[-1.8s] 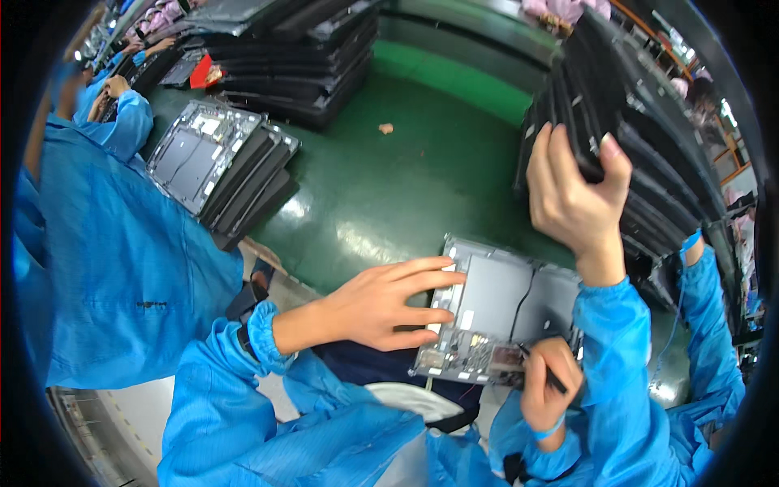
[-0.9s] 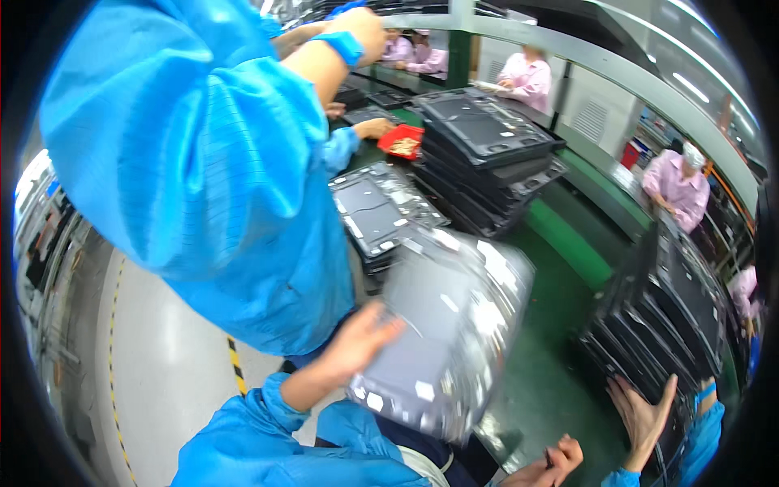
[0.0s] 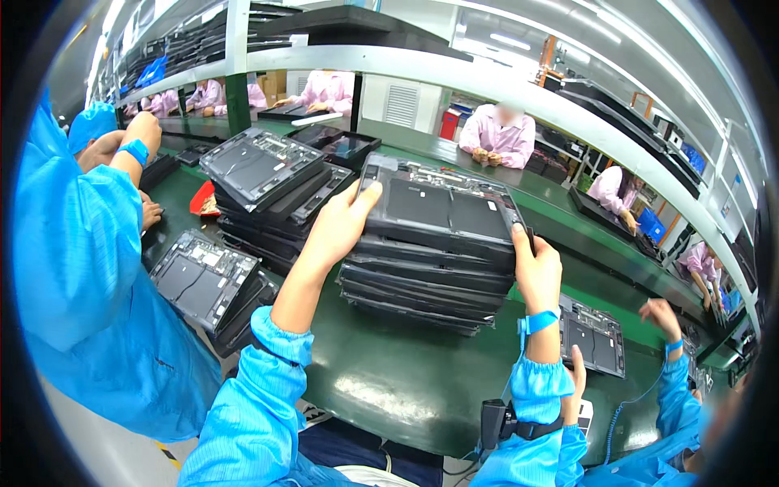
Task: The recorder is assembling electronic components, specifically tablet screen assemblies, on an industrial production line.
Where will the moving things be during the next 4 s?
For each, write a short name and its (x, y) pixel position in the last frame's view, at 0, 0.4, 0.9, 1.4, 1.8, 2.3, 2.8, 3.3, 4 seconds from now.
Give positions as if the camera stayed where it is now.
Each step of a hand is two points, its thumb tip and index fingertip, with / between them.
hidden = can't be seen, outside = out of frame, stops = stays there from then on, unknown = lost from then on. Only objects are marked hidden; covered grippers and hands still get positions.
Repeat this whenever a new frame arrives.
open grey tablet assembly: (438, 205) (456, 330) (413, 431) (434, 405) (444, 403) (437, 395) stops
thin black pry tool: hidden hidden hidden hidden hidden (486, 418) hidden hidden (444, 425)
left hand: (373, 184)/(371, 182) (324, 369)/(333, 303) outside (419, 451)/(433, 429) (376, 429)/(376, 395) (407, 397)/(406, 389) (401, 412)/(400, 403) (403, 413)/(401, 406) (405, 403)/(406, 391)
right hand: (516, 230)/(519, 249) (570, 356)/(574, 330) (470, 367)/(475, 353) (468, 475)/(450, 483) (523, 420)/(519, 435) (482, 407)/(462, 409) (422, 424)/(420, 411) (425, 427)/(425, 414) (431, 420)/(433, 414)

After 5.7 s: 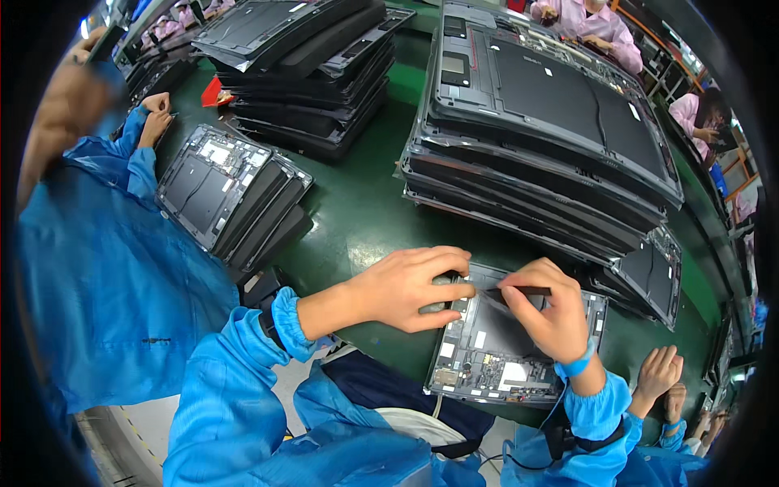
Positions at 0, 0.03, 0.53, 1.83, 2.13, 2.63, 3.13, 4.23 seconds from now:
thin black pry tool: (521, 290) (519, 288) (509, 295) (511, 294) (511, 295) (512, 296) (513, 345) (508, 343)
left hand: (455, 312)/(471, 293) (455, 312)/(471, 293) (456, 306)/(470, 290) (454, 301)/(470, 293) (456, 304)/(469, 293) (453, 301)/(469, 291) (460, 297)/(472, 290) (453, 344)/(470, 335)
right hand: (508, 292)/(507, 285) (506, 290)/(504, 282) (496, 298)/(492, 290) (494, 298)/(491, 289) (495, 298)/(491, 290) (495, 301)/(494, 292) (491, 337)/(489, 325) (489, 342)/(487, 336)

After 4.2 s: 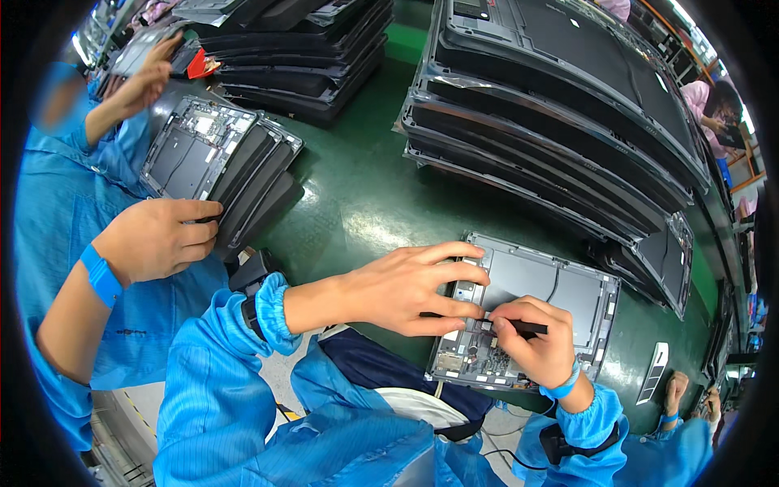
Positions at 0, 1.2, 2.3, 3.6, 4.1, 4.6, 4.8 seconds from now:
open grey tablet assembly: (526, 317) (526, 317) (524, 315) (89, 177) stops
open grey tablet assembly: (572, 49) (572, 49) (572, 49) (572, 49) (594, 115) (617, 132) (665, 52)
thin black pry tool: (517, 325) (532, 348) (567, 386) hidden hidden (640, 283) (632, 291)
left hand: (457, 325)/(476, 315) (447, 344)/(475, 332) (450, 329)/(469, 319) (310, 36)/outside outside outside unknown
right hand: (496, 324)/(495, 317) (508, 343)/(509, 334) (551, 367)/(550, 362) (615, 335)/(593, 321) (580, 234)/(549, 214) (638, 245)/(606, 216) (650, 196)/(604, 145)

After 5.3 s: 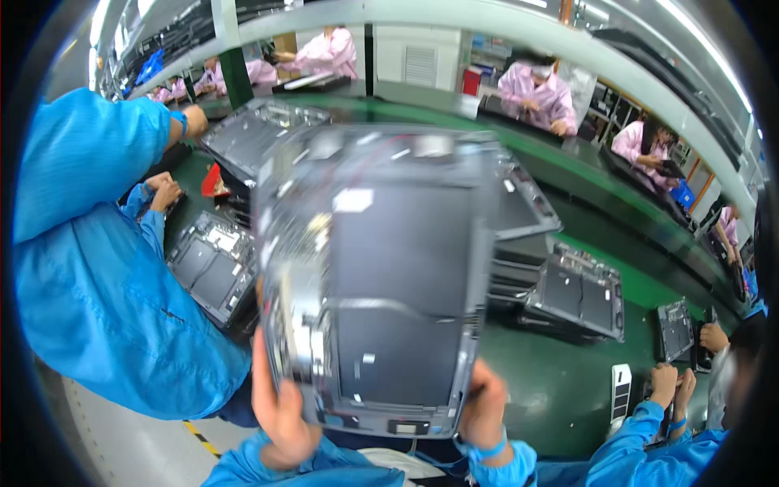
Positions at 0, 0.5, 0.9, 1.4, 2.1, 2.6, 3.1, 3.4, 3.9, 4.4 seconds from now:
open grey tablet assembly: (377, 280) (457, 385) (459, 376) stops
thin black pry tool: (547, 348) (553, 359) (514, 389) (472, 413) (458, 409) (467, 393) (467, 397) (467, 397) (447, 343) (446, 341)
left hand: (297, 381)/(275, 326) (360, 440)/(360, 431) (401, 379)/(407, 372) (429, 369)/(436, 359) (418, 396)/(416, 387) (420, 384)/(426, 373) (384, 398)/(396, 389) (389, 391)/(397, 384) (400, 357)/(404, 345) (400, 353)/(407, 341)
right hand: (466, 381)/(448, 350) (527, 363)/(527, 359) (526, 368)/(496, 386) (450, 407)/(451, 398) (445, 404)/(447, 395) (448, 392)/(450, 391) (448, 394)/(450, 392) (449, 395)/(450, 391) (434, 346)/(434, 341) (433, 343)/(432, 339)

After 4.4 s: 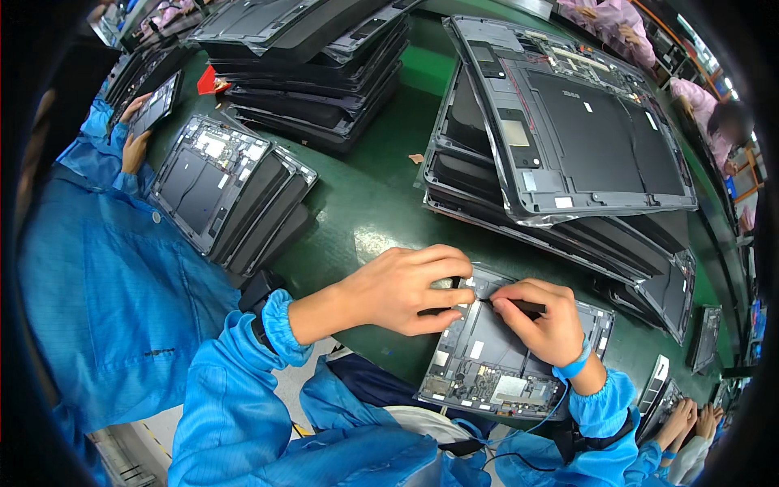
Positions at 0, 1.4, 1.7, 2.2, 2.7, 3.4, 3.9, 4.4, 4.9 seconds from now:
thin black pry tool: (516, 304) (498, 319) (533, 276) (515, 296) (520, 302) (513, 342) (518, 342) (526, 352) (512, 368)
left hand: (455, 312)/(468, 299) (456, 298)/(476, 293) (459, 298)/(470, 293) (459, 301)/(473, 295) (457, 301)/(472, 297) (459, 298)/(474, 294) (450, 344)/(477, 329) (452, 353)/(471, 342) (451, 350)/(474, 339)
right hand: (499, 304)/(498, 298) (511, 319)/(509, 317) (499, 289)/(494, 282) (492, 301)/(489, 292) (493, 300)/(499, 300) (488, 331)/(496, 339) (492, 337)/(496, 343) (495, 345)/(498, 352) (483, 354)/(489, 362)

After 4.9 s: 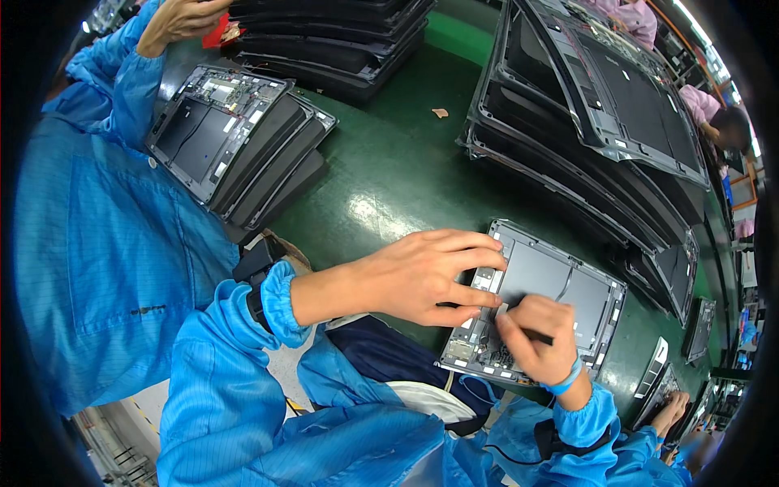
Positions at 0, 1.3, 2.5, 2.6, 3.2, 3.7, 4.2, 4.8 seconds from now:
open grey tablet assembly: (536, 307) (536, 307) (228, 112) (215, 113) (206, 123) stops
open grey tablet assembly: (621, 88) (621, 88) (621, 88) (621, 88) (609, 114) (662, 91) (429, 138) (528, 321)
thin black pry tool: (533, 334) (546, 347) (564, 399) (567, 394) hidden hidden hidden hidden
left hand: (471, 312)/(496, 301) (452, 325)/(475, 319) (199, 171)/(190, 160) (189, 155)/(179, 149) (583, 44)/(522, 15) outside (357, 354)/(335, 317) (462, 381)/(479, 369)
right hand: (503, 318)/(509, 327) (522, 333)/(532, 344) (553, 381)/(550, 363) (557, 374)/(550, 359) (596, 202)/(538, 215) (656, 171)/(597, 154) (466, 412)/(508, 363) (640, 310)/(623, 315)

